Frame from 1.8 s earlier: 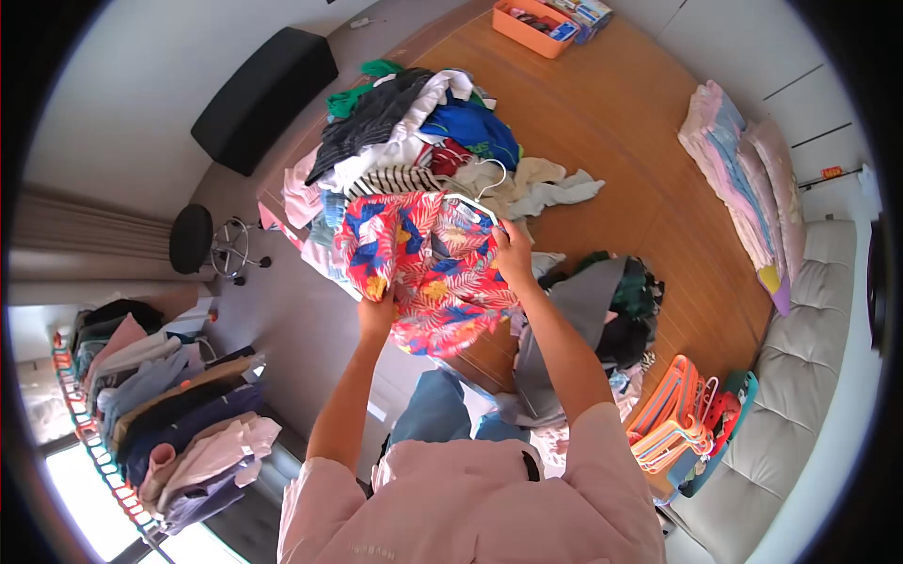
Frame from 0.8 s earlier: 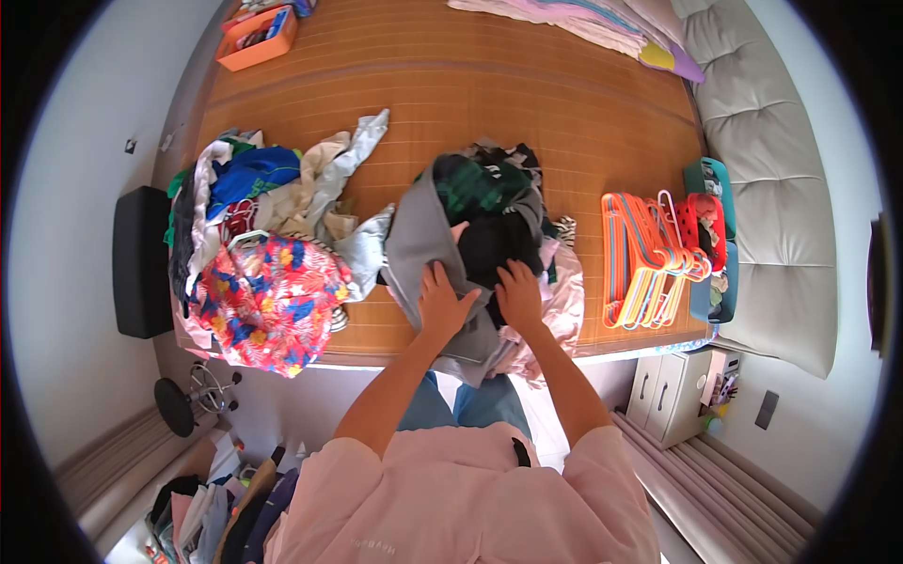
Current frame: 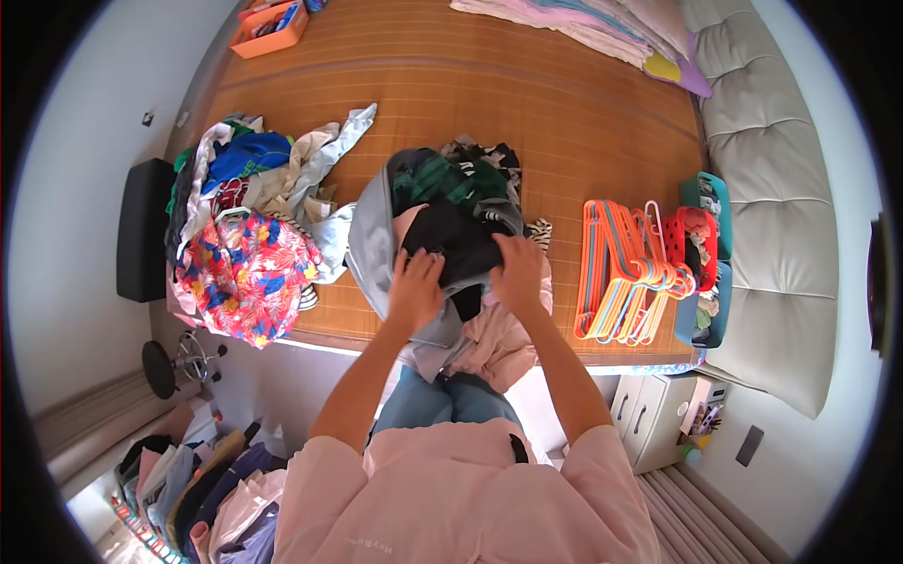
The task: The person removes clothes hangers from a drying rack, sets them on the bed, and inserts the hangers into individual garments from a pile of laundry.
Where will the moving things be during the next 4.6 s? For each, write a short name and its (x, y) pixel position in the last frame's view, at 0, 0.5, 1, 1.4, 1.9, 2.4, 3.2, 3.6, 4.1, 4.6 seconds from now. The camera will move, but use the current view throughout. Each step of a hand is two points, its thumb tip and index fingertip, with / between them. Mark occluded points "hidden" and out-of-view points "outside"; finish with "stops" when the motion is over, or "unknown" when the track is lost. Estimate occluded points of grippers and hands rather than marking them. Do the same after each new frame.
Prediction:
gray sweatpants: (395, 275) (410, 292) (384, 303) (450, 293) (444, 282) (465, 279) (451, 250) (456, 256) (528, 295) (530, 294)
black T-shirt with white lettering: (451, 243) (422, 229) (439, 240) stops
left hand: (435, 284)/(440, 257) (362, 283)/(368, 269) (399, 296)/(399, 275) (394, 251)/(390, 247) (411, 306)/(411, 295) (431, 276)/(423, 252) (430, 288)/(435, 263) (440, 279)/(442, 251) (511, 300)/(520, 293) (520, 254)/(527, 253)
right hand: (500, 258)/(498, 240) (493, 235)/(496, 222) (470, 282)/(477, 258) (507, 287)/(533, 256) (511, 266)/(511, 262) (513, 304)/(523, 273) (499, 291)/(497, 266) (518, 292)/(513, 283) (573, 310)/(589, 278) (557, 318)/(572, 300)

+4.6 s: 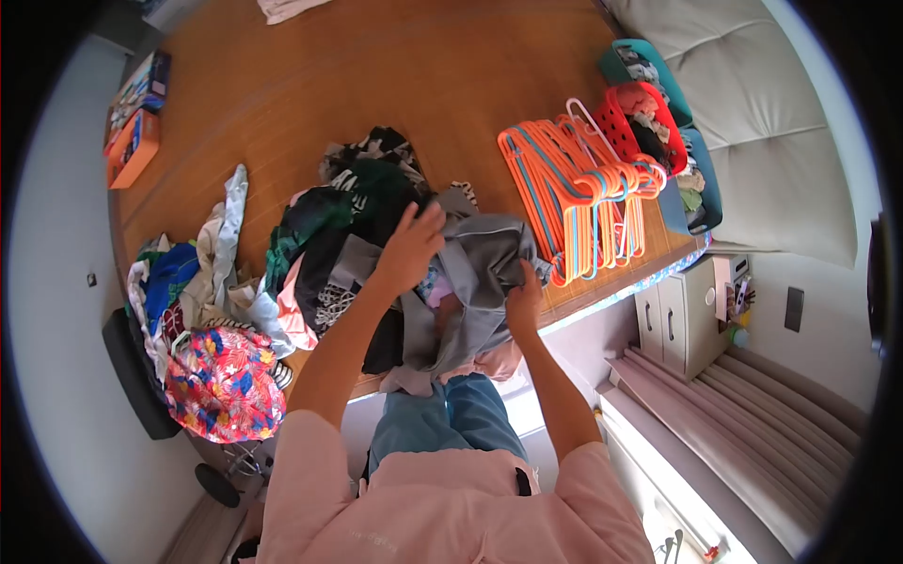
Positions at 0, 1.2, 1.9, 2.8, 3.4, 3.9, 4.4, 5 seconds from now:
gray sweatpants: (468, 282) (396, 275) (359, 335) (396, 340) (422, 316) (422, 316) (421, 340) (388, 373)
orange plastic hanger: hidden hidden hidden hidden (565, 199) (555, 214) (449, 302) (369, 338)
left hand: (430, 248)/(438, 244) (381, 287)/(374, 290) (308, 345)/(294, 328) (368, 327)/(360, 313) (573, 224)/(567, 214) (560, 233)/(563, 232) (341, 339)/(330, 331) (356, 363)/(348, 353)
right hand: (516, 287)/(524, 260) (490, 276)/(485, 258) (373, 282)/(365, 257) (426, 314)/(427, 307) (586, 218)/(597, 189) (558, 219)/(557, 205) (464, 276)/(466, 281) (342, 347)/(351, 346)

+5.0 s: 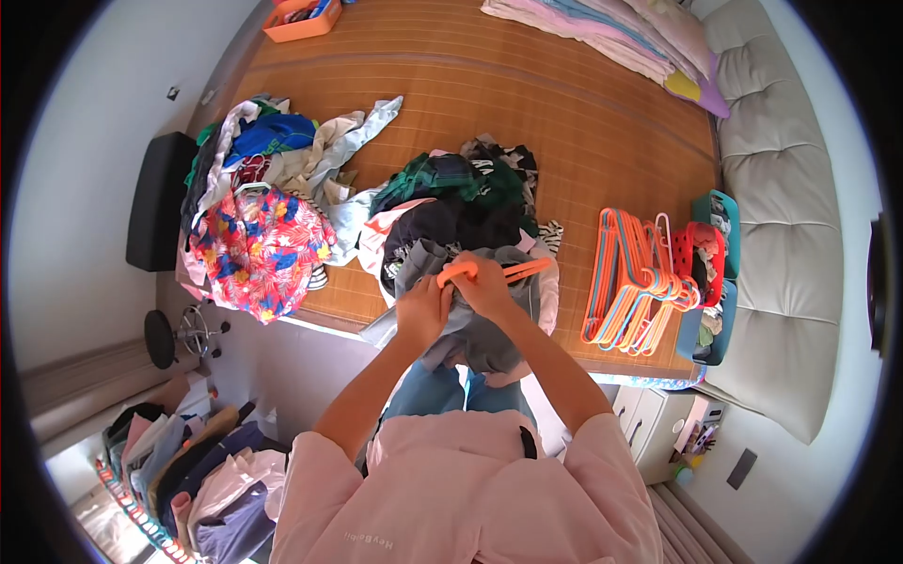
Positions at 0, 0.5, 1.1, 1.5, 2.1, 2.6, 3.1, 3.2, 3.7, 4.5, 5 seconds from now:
gray sweatpants: (463, 313) (455, 311) (453, 314) (447, 315) (447, 327) (350, 281) (257, 255) (256, 250) (249, 253) stops
black T-shirt with white lettering: (444, 226) (444, 226) (444, 226) (444, 226) (444, 226) (444, 226) (444, 226) (444, 226) (444, 226) (477, 259) (466, 264)
orange plastic hanger: (483, 274) (456, 257) (437, 269) (448, 275) (443, 280) (312, 217) (249, 188) (244, 183) (252, 179) stops
left hand: (448, 289)/(443, 279) (415, 269)/(416, 268) (391, 282)/(393, 273) (437, 282)/(425, 276) (377, 297)/(370, 301) (307, 318)/(309, 308) (195, 276)/(184, 279) (206, 265)/(185, 259) (285, 232)/(272, 205) (450, 272)/(441, 256) (439, 270)/(435, 233)
right hand: (452, 269)/(456, 274) (501, 256)/(509, 255) (517, 254)/(523, 254) (464, 284)/(472, 275) (467, 309)/(470, 290) (314, 249)/(322, 238) (239, 208)/(248, 203) (236, 197)/(242, 183) (339, 213)/(340, 197) (531, 267)/(546, 249) (493, 283)/(487, 272)

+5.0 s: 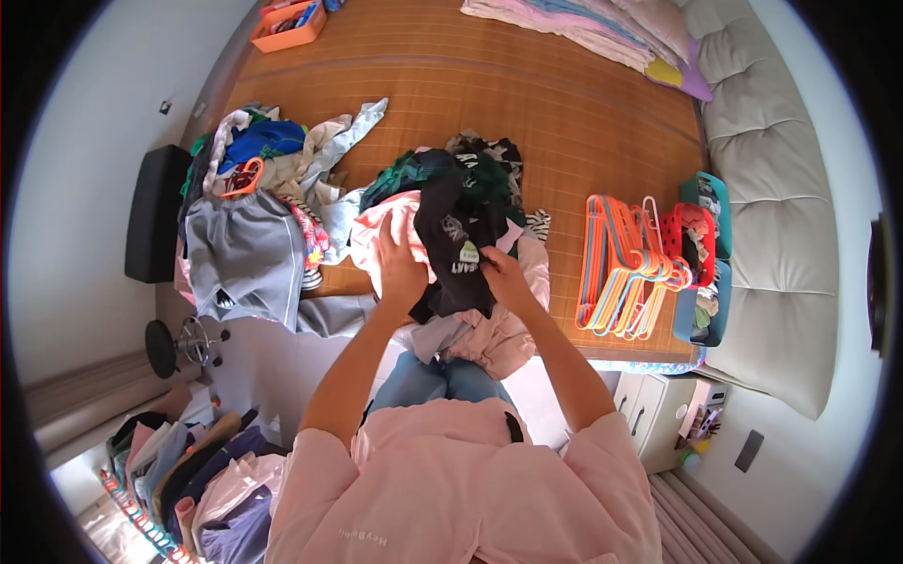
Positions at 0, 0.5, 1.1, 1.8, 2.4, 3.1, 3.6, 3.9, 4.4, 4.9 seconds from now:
black T-shirt with white lettering: (454, 254) (445, 283) (423, 224) (421, 220) (469, 295) (447, 296) (450, 296) (451, 289) (469, 292) (502, 277)
left hand: (425, 257)/(419, 220) (405, 241)/(424, 251) (372, 225)/(363, 200) (402, 269)/(397, 261) (419, 302)/(415, 285) (389, 286)/(381, 274) (442, 297)/(442, 293) (438, 269)/(434, 271) (462, 276)/(470, 261) (614, 275)/(619, 259)
right hand: (479, 267)/(473, 257) (514, 254)/(484, 253) (518, 240)/(534, 225) (487, 256)/(495, 254) (504, 298)/(517, 285) (468, 254)/(461, 240) (461, 304)/(465, 297) (483, 257)/(489, 250) (488, 273)/(487, 267) (632, 278)/(650, 263)

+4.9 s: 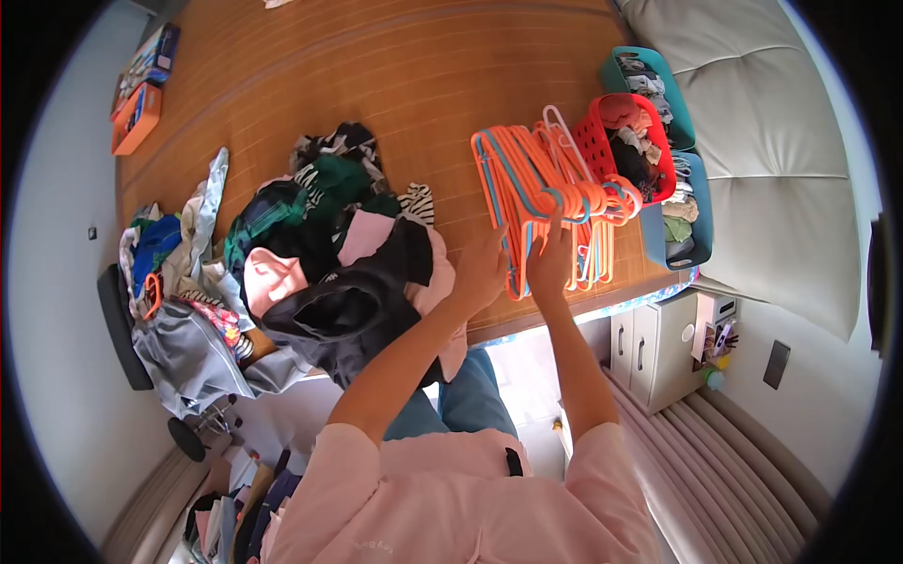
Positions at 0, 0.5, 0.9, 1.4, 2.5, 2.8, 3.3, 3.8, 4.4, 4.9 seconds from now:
black T-shirt with white lettering: (353, 313) (353, 313) (354, 342) (311, 366) (317, 363) (319, 368) (325, 364) (312, 371) (295, 388) (308, 417)
orange plastic hanger: (509, 216) (490, 224) (384, 293) (340, 326) (290, 326) (293, 325) (295, 327) (279, 332) (276, 327) (276, 349)
left hand: (505, 250)/(506, 225) (489, 258)/(472, 228) (311, 319)/(291, 315) (321, 351)/(316, 347) (254, 348)/(262, 335) (266, 346)/(263, 345) (264, 341)/(265, 347) (265, 338)/(265, 346) (266, 351)/(257, 344) (265, 377)/(255, 369)
right hand: (541, 237)/(561, 208) (487, 235)/(488, 219) (407, 271)/(411, 274) (319, 324)/(322, 323) (351, 287)/(351, 278) (361, 283)/(357, 271) (372, 283)/(366, 269) (350, 287)/(332, 278) (287, 334)/(293, 328) (323, 352)/(323, 342)

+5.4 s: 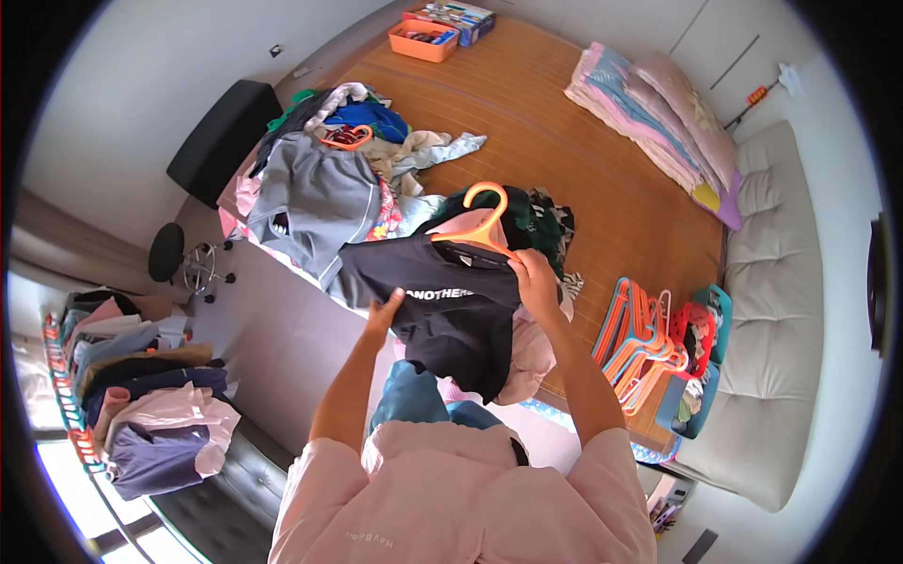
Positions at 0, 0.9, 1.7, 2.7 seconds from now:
red floral shirt on white hanger: (385, 211) hidden (385, 208) (367, 189)
gray sweatpants: (316, 200) (316, 200) (289, 160) (283, 158)
black T-shirt with white lettering: (444, 310) (306, 179) (300, 172) (293, 167)
orange plastic hanger: (348, 141) hidden (339, 154) (327, 147)
orange plastic hanger: (478, 231) (346, 144) (339, 139) (327, 132)
left hand: (402, 289)/(392, 289) (299, 171)/(288, 147) (360, 135)/(354, 138) (350, 124)/(344, 135)
right hand: (511, 263)/(515, 258) (364, 158)/(371, 155) (365, 115)/(365, 115) (354, 114)/(356, 120)

